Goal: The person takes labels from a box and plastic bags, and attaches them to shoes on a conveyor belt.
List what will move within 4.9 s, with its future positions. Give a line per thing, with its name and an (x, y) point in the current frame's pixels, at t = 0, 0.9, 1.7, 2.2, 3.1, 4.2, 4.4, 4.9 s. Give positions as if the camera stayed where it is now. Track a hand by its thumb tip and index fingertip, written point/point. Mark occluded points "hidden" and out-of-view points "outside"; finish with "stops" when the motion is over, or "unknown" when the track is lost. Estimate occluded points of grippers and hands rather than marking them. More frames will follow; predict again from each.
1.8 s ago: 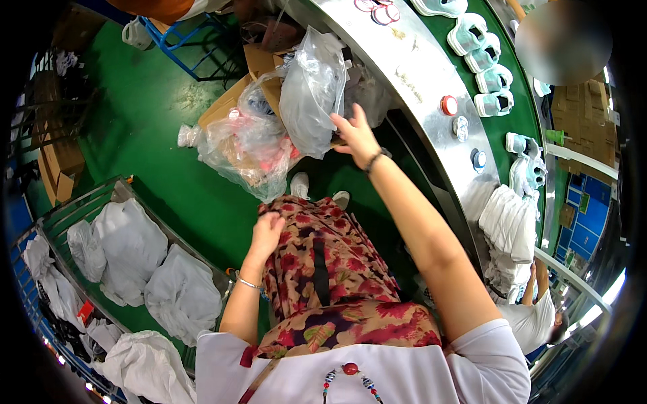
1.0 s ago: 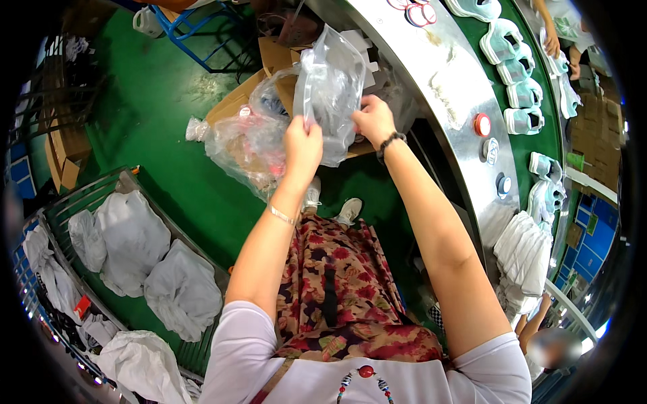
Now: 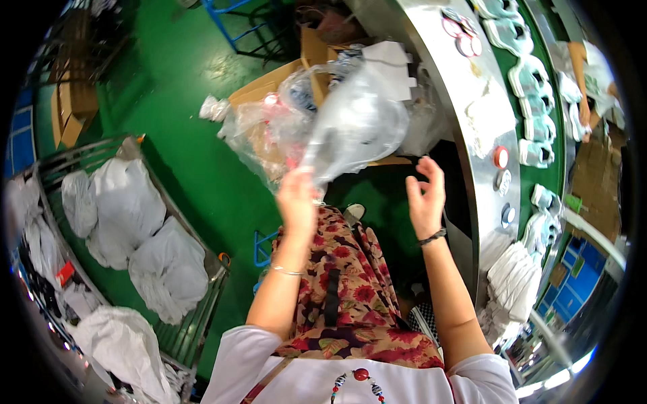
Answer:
translucent FitVille plastic bag: (354, 126) (333, 131) (305, 136) (297, 138) (373, 130) (357, 143) stops
crumpled clear plastic bag: (425, 121) (425, 121) (425, 121) (391, 115) (420, 103) (395, 103) stops
clear bag of red labels: (265, 136) (265, 136) (265, 136) (265, 136) (265, 136) (265, 136) (265, 136) (251, 152)
left hand: (307, 176)/(312, 172) (292, 189)/(295, 186) (291, 206)/(292, 202) (300, 188)/(290, 173) (383, 184)/(375, 164) (303, 268)/(296, 266) (293, 255)/(287, 252) (324, 271)/(316, 270)
right hand: (410, 178)/(425, 159) (392, 181)/(412, 173) (353, 161)/(353, 139) (375, 131)/(373, 130) (411, 127)/(414, 120) (376, 243)/(375, 237) (341, 228)/(339, 219) (272, 151)/(260, 139)

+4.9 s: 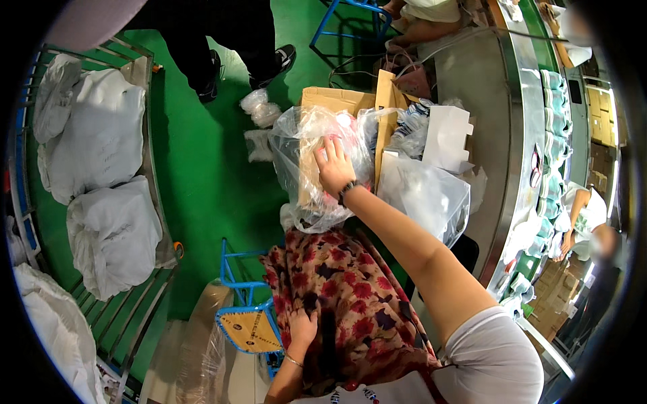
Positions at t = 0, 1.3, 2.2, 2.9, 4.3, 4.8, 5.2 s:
flat packet of white fasteners: (259, 145) (268, 143) (222, 174) (347, 131) hidden hidden hidden
bundle of small clear packets: (261, 107) (261, 107) (211, 152) (338, 129) hidden hidden hidden
left hand: (314, 312)/(301, 308) (262, 278)/(248, 272) (267, 273)/(258, 271) (276, 295)/(267, 289) (420, 315)/(417, 308) (504, 257)/(501, 252) (548, 172)/(550, 163)
right hand: (326, 170)/(319, 151) (265, 146)/(272, 142) (229, 164)/(233, 158) (352, 133)/(346, 140) (317, 349)/(318, 348) (437, 346)/(438, 344) (502, 316)/(502, 313)

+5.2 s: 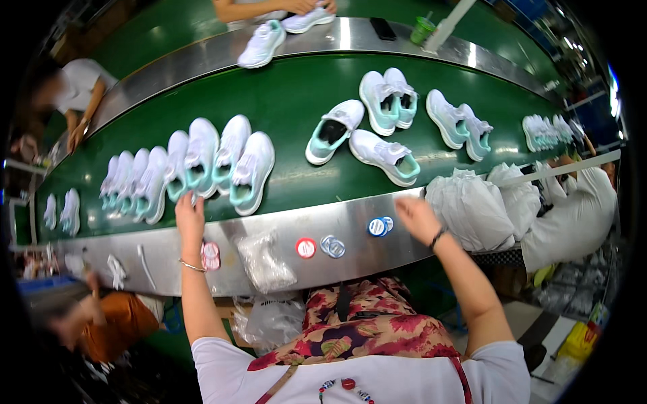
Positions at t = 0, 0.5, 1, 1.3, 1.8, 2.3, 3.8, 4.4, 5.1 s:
white and mint sneaker: (377, 101) (377, 104) (450, 134) (486, 122) (482, 109) hidden hidden hidden hidden
white and mint sneaker: (400, 97) (401, 91) (461, 116) (503, 111) (498, 100) hidden hidden hidden hidden
white and mint sneaker: (335, 131) (335, 131) (337, 129) (334, 159) (389, 126) (441, 102) stops
white and mint sneaker: (384, 157) (384, 157) (384, 157) (384, 157) (422, 142) (462, 97) stops
white and mint sneaker: (252, 172) (252, 172) (252, 172) (252, 172) (252, 172) (252, 172) (310, 133) (390, 142) (390, 142)
white and mint sneaker: (231, 154) (231, 154) (231, 154) (231, 154) (231, 154) (231, 154) (283, 138) (365, 127) (365, 127)
white and mint sneaker: (201, 157) (201, 157) (201, 157) (201, 157) (201, 157) (201, 157) (244, 133) (320, 148) (320, 148)
white and mint sneaker: (178, 165) (178, 165) (178, 165) (178, 165) hidden hidden (217, 155) (293, 143) (293, 143)
round hang tag set with loop: hidden hidden hidden hidden hidden hidden hidden (182, 263) (204, 264)
left hand: (200, 201)/(191, 193) (215, 170)/(210, 170) (326, 165)/(323, 152) (346, 197)/(343, 192) (404, 159)/(404, 152) (440, 127)/(439, 110) (258, 171)/(254, 169) (259, 203)/(253, 202) (189, 248)/(191, 249)
right hand: (399, 211)/(397, 205) (391, 113)/(402, 105) (474, 137)/(476, 125) (497, 129)/(501, 127) (426, 170)/(427, 164) (485, 115)/(486, 118) (314, 162)/(295, 163) (302, 175)/(292, 172) (221, 249)/(219, 246)

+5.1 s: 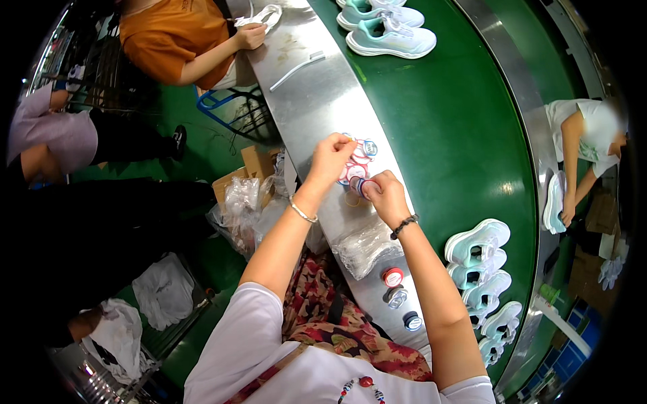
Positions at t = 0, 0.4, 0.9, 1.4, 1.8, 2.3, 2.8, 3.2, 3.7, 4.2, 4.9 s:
round hang tag set with loop: (359, 185) (367, 193) hidden hidden hidden hidden hidden (491, 261) (496, 244) (496, 241) (492, 239)
left hand: (355, 144)/(354, 144) (353, 144)/(350, 145) (322, 124)/(321, 130) (453, 223)/(452, 217) (466, 241)/(467, 236) (467, 240)/(470, 237) (469, 235)/(469, 233) (475, 237)/(471, 237) (483, 223)/(480, 223) (480, 229)/(485, 222) (477, 226)/(479, 214)
right hand: (369, 187)/(371, 183) (370, 179)/(364, 175) (350, 207)/(352, 207) (497, 268)/(494, 264) (493, 253)/(492, 252) (488, 251)/(489, 249) (487, 258)/(489, 252) (483, 251)/(480, 247) (486, 236)/(485, 235) stops

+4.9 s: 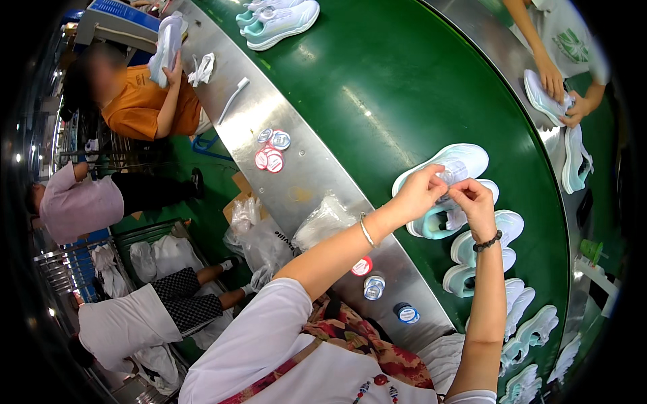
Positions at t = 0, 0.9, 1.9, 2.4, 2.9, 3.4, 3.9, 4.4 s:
white and mint sneaker: (450, 212) (450, 212) (450, 212) (450, 212) (450, 212) (450, 212) (477, 203) (439, 141)
round hang tag set with loop: (445, 196) hidden hidden hidden hidden hidden hidden (440, 176)
left hand: (442, 185)/(443, 171) (261, 135)/(266, 137) (371, 203)/(375, 185) (435, 193)/(443, 178) (425, 187)/(440, 169) (436, 194)/(446, 185) (451, 232)/(462, 233) (442, 228)/(446, 221)
right hand: (455, 190)/(456, 192) (296, 150)/(294, 146) (368, 219)/(370, 208) (438, 342)/(437, 335) (444, 351)/(443, 345) (434, 340)/(433, 336) (450, 340)/(455, 332) (509, 256)/(510, 250)

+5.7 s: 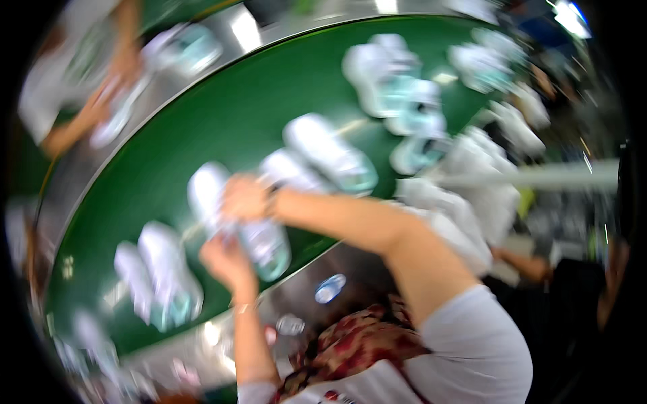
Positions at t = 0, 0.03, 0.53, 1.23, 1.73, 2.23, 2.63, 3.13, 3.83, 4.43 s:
white and mint sneaker: (212, 197) (212, 197) (212, 197) (212, 197) (212, 197) (212, 197) (212, 197) (212, 197) (212, 197) (169, 254)
round hang tag set with loop: hidden hidden hidden hidden (196, 262) (199, 260) (195, 268) (198, 267) (200, 278) (190, 249)
left hand: (222, 246)/(216, 245) (214, 251)/(212, 252) (177, 256)/(178, 261) (181, 259)/(183, 262) (174, 262)/(174, 254) (180, 268)/(170, 253) (180, 276)/(169, 260) (185, 274)/(174, 256) (187, 279)/(176, 263) (213, 282)/(198, 278)
right hand: (225, 219)/(227, 215) (218, 225)/(221, 222) (213, 258)/(207, 251) (189, 253)/(191, 253) (177, 262)/(181, 259) (180, 268)/(182, 261) (182, 272)/(183, 266) (186, 271)/(189, 269) (187, 279)/(188, 276) (297, 232)/(282, 213)

